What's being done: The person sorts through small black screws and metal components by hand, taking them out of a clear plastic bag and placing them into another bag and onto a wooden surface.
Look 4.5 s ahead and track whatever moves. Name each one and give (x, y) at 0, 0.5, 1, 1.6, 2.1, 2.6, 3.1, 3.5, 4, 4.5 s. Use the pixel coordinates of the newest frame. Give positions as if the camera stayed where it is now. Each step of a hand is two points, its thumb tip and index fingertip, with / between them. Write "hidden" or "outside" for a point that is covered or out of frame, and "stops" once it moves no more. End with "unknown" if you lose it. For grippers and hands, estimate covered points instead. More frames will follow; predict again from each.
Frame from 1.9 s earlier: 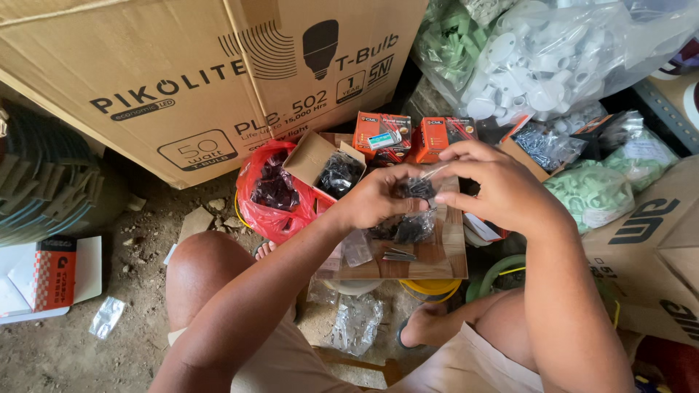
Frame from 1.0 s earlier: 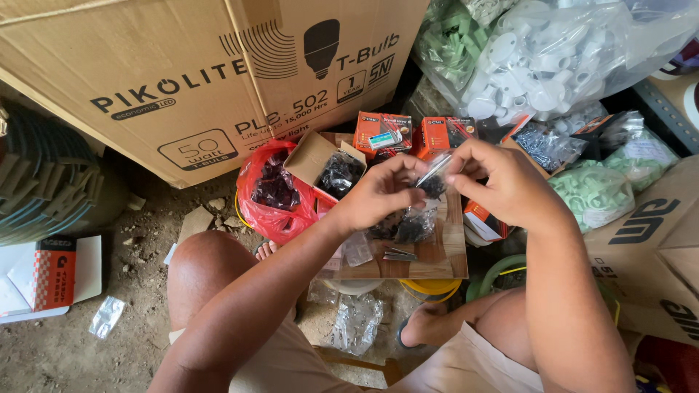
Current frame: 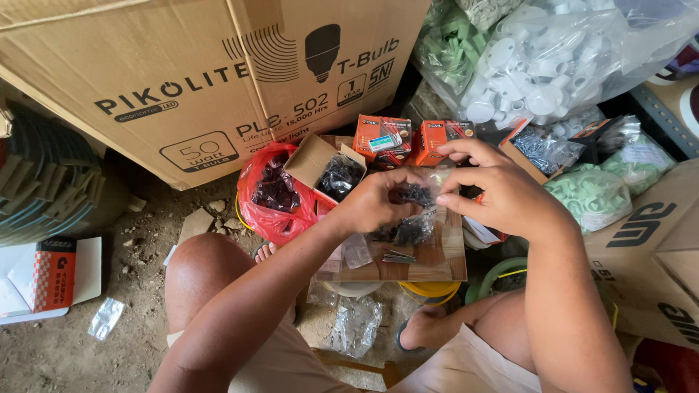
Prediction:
small clear zip bag of black screws: (418, 194) (420, 205) (419, 202) (406, 192) (403, 188) (400, 185) (403, 186) (410, 188) stops
left hand: (423, 214)/(429, 193) (418, 228)/(426, 216) (415, 225)/(422, 214) (413, 213)/(417, 192) (408, 208)/(412, 190) (406, 206)/(409, 186) (406, 208)/(408, 188) (413, 211)/(414, 193) (413, 206)/(417, 187) (416, 206)/(420, 189)
right hand: (443, 205)/(451, 200) (444, 221)/(448, 223) (469, 195)/(466, 196) (391, 231)/(398, 226) (393, 236)/(394, 232) (401, 225)/(396, 225) (411, 197)/(404, 186) (444, 170)/(441, 159) (443, 174)/(436, 166) (442, 180)/(435, 169)

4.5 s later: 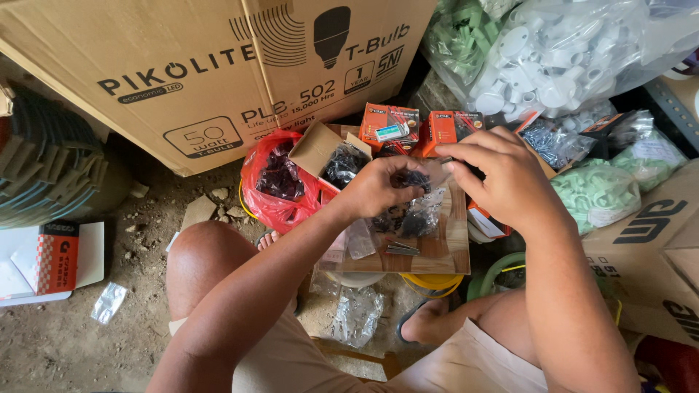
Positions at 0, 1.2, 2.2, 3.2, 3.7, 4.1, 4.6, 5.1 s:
left hand: (423, 196)/(428, 178) (417, 182)/(427, 167) (416, 181)/(423, 167) (418, 187)/(424, 170) (421, 193)/(426, 177) (424, 201)/(430, 184) (428, 203)/(434, 183) (430, 205)/(439, 185)
right hand: (452, 168)/(446, 157) (392, 226)/(392, 229) (400, 229)/(401, 227) (448, 143)/(447, 139) (451, 165)/(453, 157) (447, 184)/(453, 179) (460, 166)/(447, 167) (457, 184)/(443, 169)

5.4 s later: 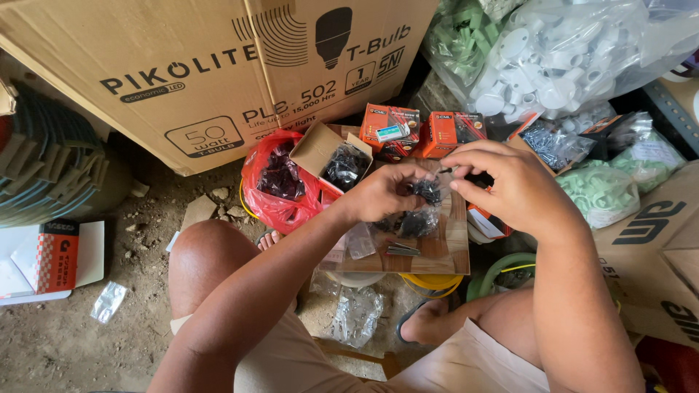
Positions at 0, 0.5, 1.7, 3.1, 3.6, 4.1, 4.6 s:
small clear zip bag of black screws: (427, 189) (427, 183) (427, 182) (418, 174) (415, 170) (416, 172) (412, 163)
left hand: (425, 210)/(436, 189) (427, 206)/(434, 186) (424, 200)/(438, 179) (415, 196)/(428, 176) (412, 192)/(421, 171) (411, 194)/(421, 174) (411, 184)/(418, 160)
right hand: (455, 187)/(447, 171) (459, 182)/(456, 176) (451, 184)/(443, 172) (399, 209)/(412, 219) (455, 162)/(451, 157) (445, 159)/(446, 147) (418, 208)/(417, 208)

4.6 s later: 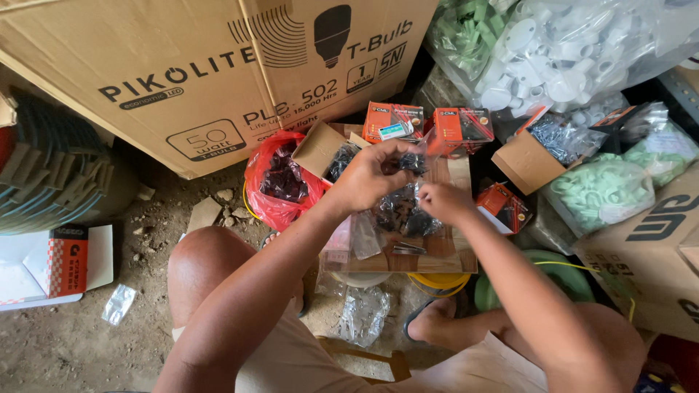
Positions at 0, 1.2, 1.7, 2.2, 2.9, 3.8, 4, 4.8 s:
small clear zip bag of black screws: (416, 162) (416, 161) (421, 167) (427, 174) (429, 170) (455, 173) (446, 162) (426, 141)
left hand: (415, 184)/(422, 159) (415, 182)/(424, 160) (412, 188)/(426, 168) (417, 195)/(433, 173) (427, 190)/(440, 170) (450, 200)/(461, 182) (442, 191)/(451, 171) (423, 165)/(431, 142)
right hand: (423, 205)/(422, 206) (407, 211)/(408, 209) (489, 161)/(486, 158) (465, 167)/(465, 161) (461, 185)/(454, 168) (490, 186)/(490, 182) (507, 133)/(496, 124) (420, 201)/(426, 199)

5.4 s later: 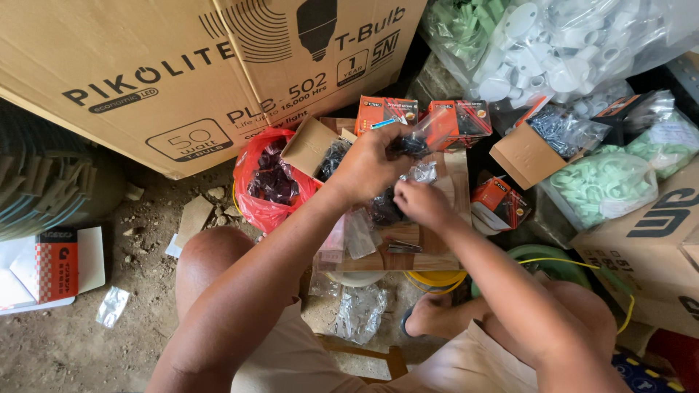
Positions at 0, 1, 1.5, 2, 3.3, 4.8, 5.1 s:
small clear zip bag of black screws: (418, 142) (410, 143) (420, 150) (420, 149) (416, 147) (411, 148) (406, 149)
right hand: (397, 204)/(402, 202) (411, 196)/(408, 190) (454, 129)/(456, 110) (474, 108)/(465, 102) (394, 212)/(396, 207) (400, 214)/(406, 213) (418, 173)/(419, 174)

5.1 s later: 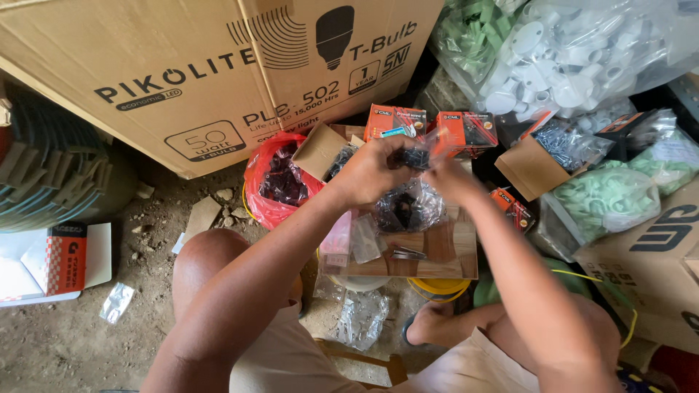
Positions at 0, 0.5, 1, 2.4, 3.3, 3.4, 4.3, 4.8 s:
small clear zip bag of black screws: (417, 156) (423, 161) (423, 158) (416, 159) (429, 168) (429, 167) (440, 177) (437, 175)
left hand: (412, 177)/(424, 159) (421, 183)/(432, 163) (420, 181)/(432, 159) (415, 182)/(424, 159) (417, 192)/(436, 176) (419, 194)/(437, 173) (443, 202)/(451, 184) (439, 202)/(443, 186)
right hand: (426, 180)/(427, 182) (455, 151)/(456, 142) (459, 139)/(455, 136) (432, 177)/(428, 172) (460, 150)/(463, 146) (470, 138)/(470, 138) (458, 197)/(443, 179) (475, 186)/(472, 181)

